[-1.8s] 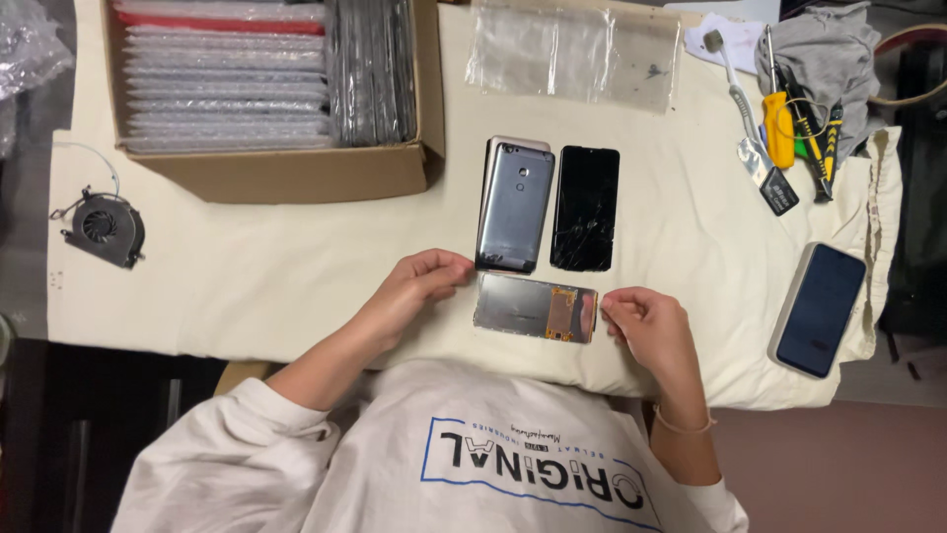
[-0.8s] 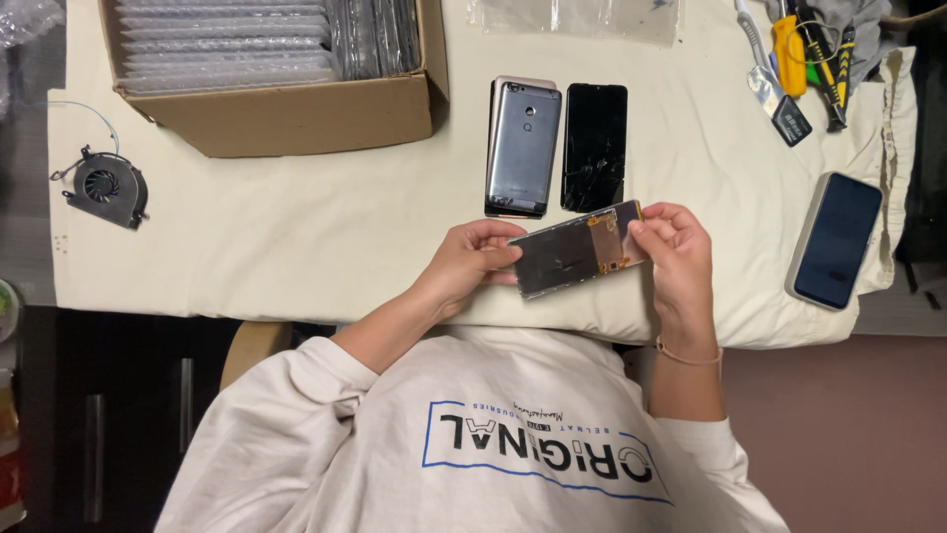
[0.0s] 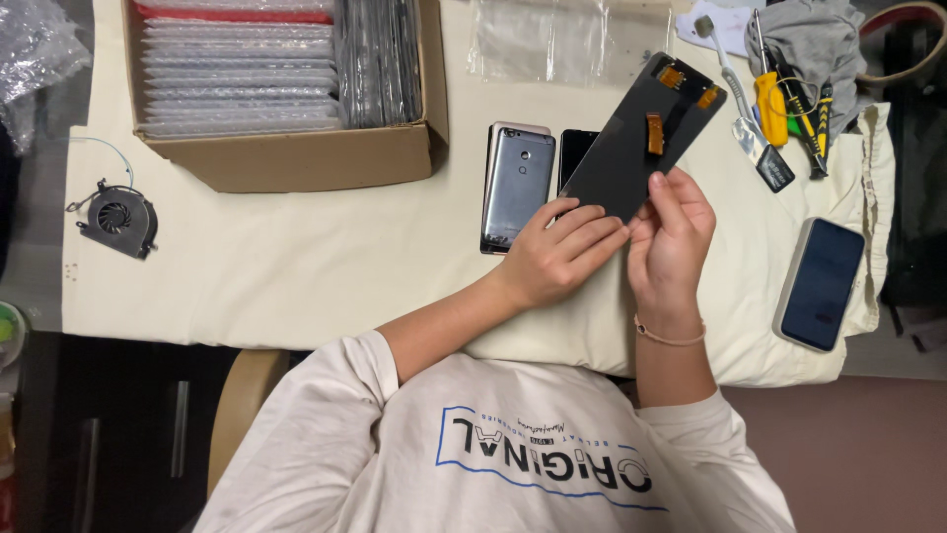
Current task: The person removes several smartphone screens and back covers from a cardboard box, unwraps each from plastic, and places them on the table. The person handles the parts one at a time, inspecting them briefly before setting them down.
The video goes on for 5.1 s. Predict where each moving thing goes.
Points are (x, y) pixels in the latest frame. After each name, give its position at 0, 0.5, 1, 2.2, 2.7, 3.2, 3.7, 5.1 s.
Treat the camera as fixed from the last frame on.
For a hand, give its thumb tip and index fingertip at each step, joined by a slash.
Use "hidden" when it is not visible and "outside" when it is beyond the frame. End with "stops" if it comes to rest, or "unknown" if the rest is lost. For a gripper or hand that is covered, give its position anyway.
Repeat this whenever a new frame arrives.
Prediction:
phone screen with orange flex cable: (644, 141) (598, 177) (591, 185) (579, 188) stops
left hand: (616, 240)/(628, 233) (576, 232)/(577, 212) (568, 237)/(570, 230) (366, 164)/(362, 148) (346, 109)/(342, 99) (347, 121)/(337, 90) (350, 119)/(335, 79) (218, 66)/(229, 52)
right hand: (663, 180)/(655, 173) (621, 177)/(615, 174) (612, 190)/(614, 183) (440, 133)/(444, 102) (332, 73)/(348, 68) (339, 48)/(358, 60) (350, 32)/(363, 38) outside

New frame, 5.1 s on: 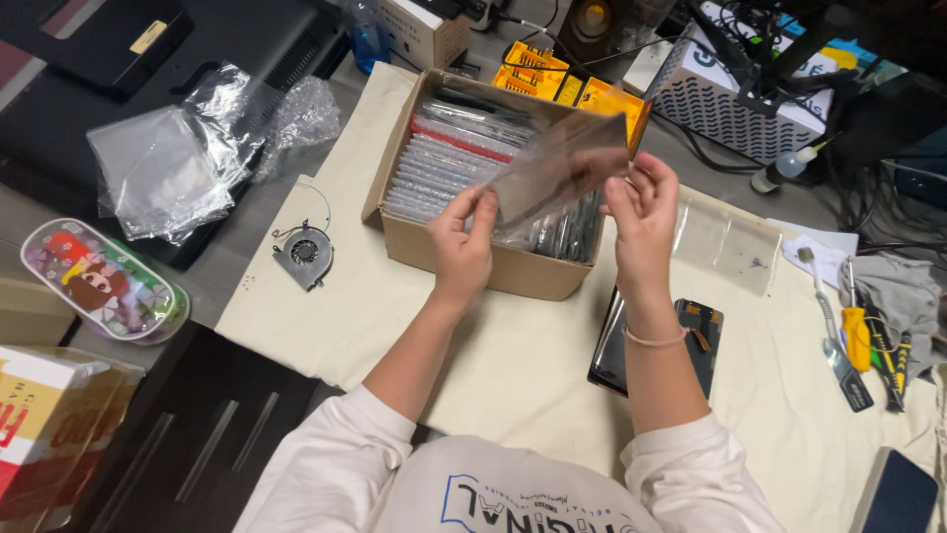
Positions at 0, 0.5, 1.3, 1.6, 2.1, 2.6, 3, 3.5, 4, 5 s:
black phone screen marked A10: (556, 172) (689, 306) (688, 358) (643, 308) (640, 306) (645, 310) (646, 319) (647, 322) (651, 328) (676, 342)
clear plastic sleeve: (559, 175) (701, 296) (734, 382) (708, 332) (705, 325) (705, 329) (699, 338) (692, 336) stops
left hand: (490, 195)/(500, 189) (661, 287)/(684, 281) (645, 304)/(648, 298) (589, 264)/(591, 260) (586, 268)/(590, 262) (589, 273)/(591, 267) (590, 277)/(592, 273) (591, 280)/(595, 275) (589, 280)/(593, 275) (603, 281)/(607, 277)
right hand: (611, 182)/(642, 160) (713, 328)/(709, 320) (726, 346)/(693, 335) (897, 390)/(805, 358) (790, 355)/(810, 363) (804, 376)/(829, 381) (773, 413)/(755, 367) (769, 386)/(738, 366) (764, 399)/(740, 362) (783, 433)/(744, 379)

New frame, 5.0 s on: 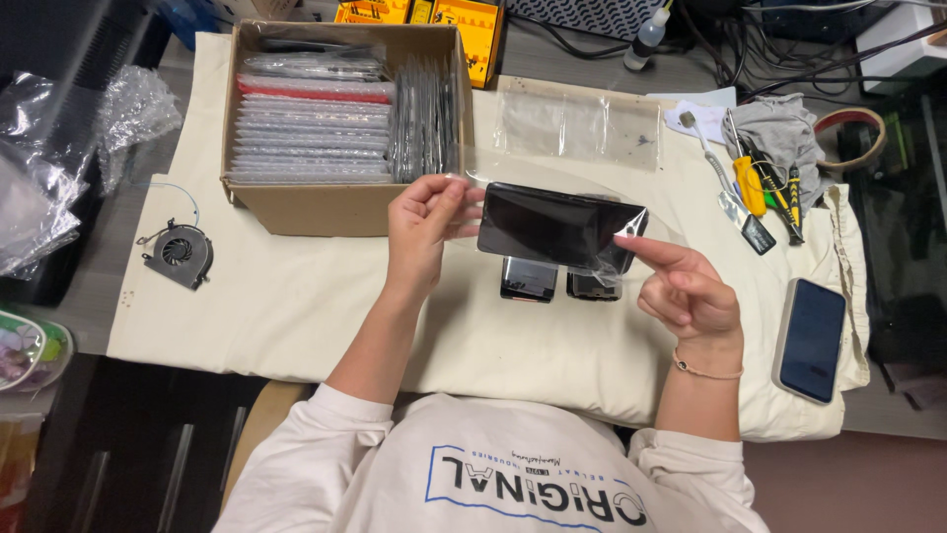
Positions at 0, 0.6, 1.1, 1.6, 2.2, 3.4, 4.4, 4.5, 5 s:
black phone screen marked A10: (562, 230) (619, 212) (651, 227) (673, 227) (651, 225) (582, 215) (587, 299) (586, 311) (569, 334)
clear plastic sleeve: (550, 219) (494, 194) (466, 202) (432, 258) (427, 275) stops
left hand: (457, 184)/(465, 180) (395, 175)/(400, 173) (375, 191)/(377, 188) (349, 234)/(346, 235) (378, 262)/(327, 236) (511, 222)/(506, 173) (524, 302)/(560, 319) (525, 315)/(555, 332) (522, 335)/(536, 341)
right hand: (673, 285)/(630, 246) (698, 275)/(679, 228) (720, 278)/(709, 240) (739, 286)/(732, 246) (710, 283)/(708, 242) (637, 248)/(640, 224) (626, 319)/(618, 319) (629, 326)/(614, 333) (600, 367)/(593, 387)

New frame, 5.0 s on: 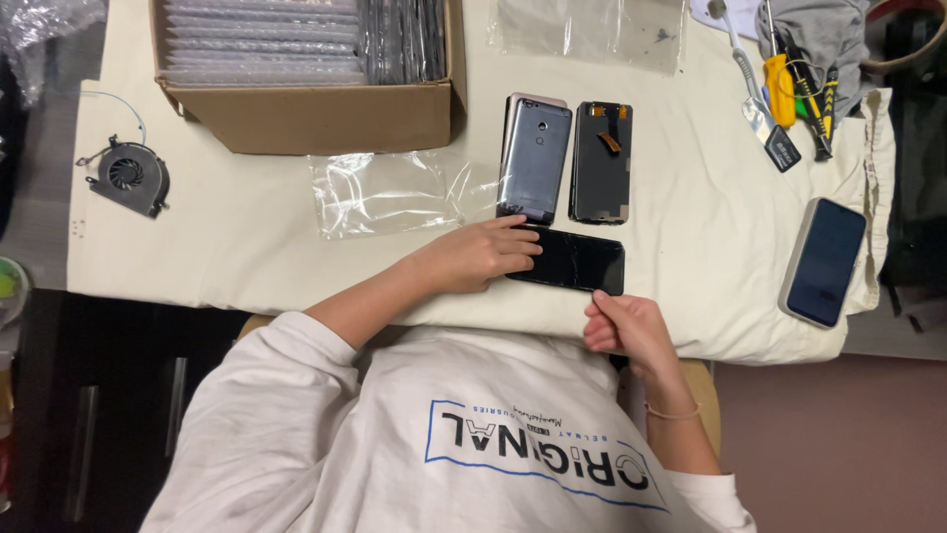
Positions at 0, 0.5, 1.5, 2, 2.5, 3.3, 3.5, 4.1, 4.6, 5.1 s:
black phone screen marked A10: (565, 259) (558, 259) (558, 259) (558, 259) (558, 259) (558, 259) (563, 257) (566, 269) (632, 177) (596, 153)
clear plastic sleeve: (404, 192) (401, 189) outside outside outside (581, 9) stops
left hand: (515, 261)/(530, 267) (292, 170)/(287, 172) outside outside outside (498, 218)/(492, 210) (511, 222)/(487, 206) (507, 270)/(510, 252) (570, 256)/(577, 234) (569, 241)/(574, 213)
right hand: (597, 293)/(588, 313) (490, 176)/(497, 153) (755, 5)/(750, 18) outside outside (628, 243)/(633, 251) (617, 258)/(626, 261) (617, 281)/(630, 273) (667, 126)/(684, 100) (604, 103)/(608, 84)

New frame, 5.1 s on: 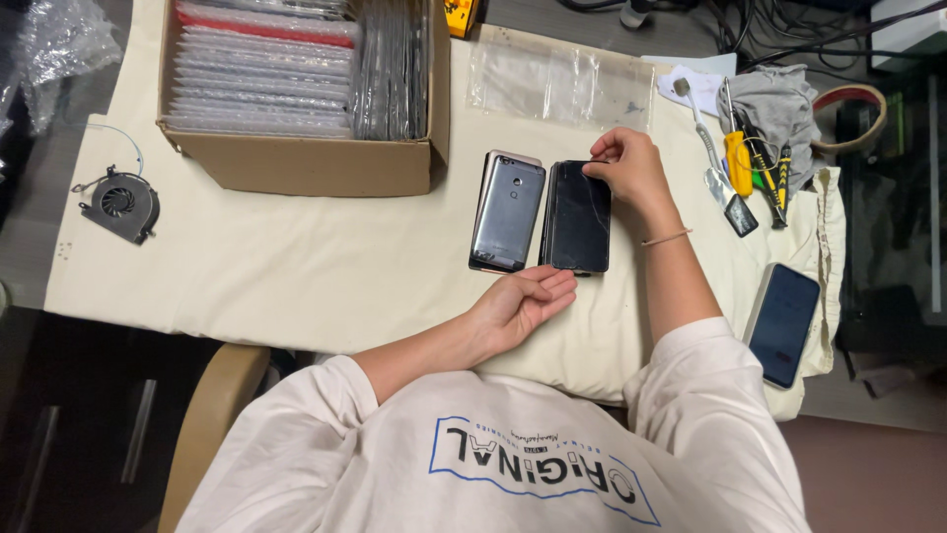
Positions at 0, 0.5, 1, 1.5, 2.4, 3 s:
black phone screen marked A10: (579, 216) (575, 215) (583, 222) (582, 209) (577, 202) (571, 198)
blue-grey phone back cover: (507, 213) (507, 213) (507, 213) (526, 201) (525, 195) (518, 190)
rose-gold phone back cover: (505, 207) (505, 207) (505, 207) (523, 195) (523, 189) (517, 184)
left hand: (548, 300)/(555, 271) (542, 300)/(552, 274) (505, 289)/(490, 201) (520, 266)/(497, 185) (518, 254)/(501, 184) (516, 260)/(488, 186)
right hand: (588, 171)/(592, 154) (588, 171)/(595, 157) (578, 298)/(618, 247) (570, 275)/(603, 240) (568, 270)/(597, 231) (569, 263)/(610, 236)

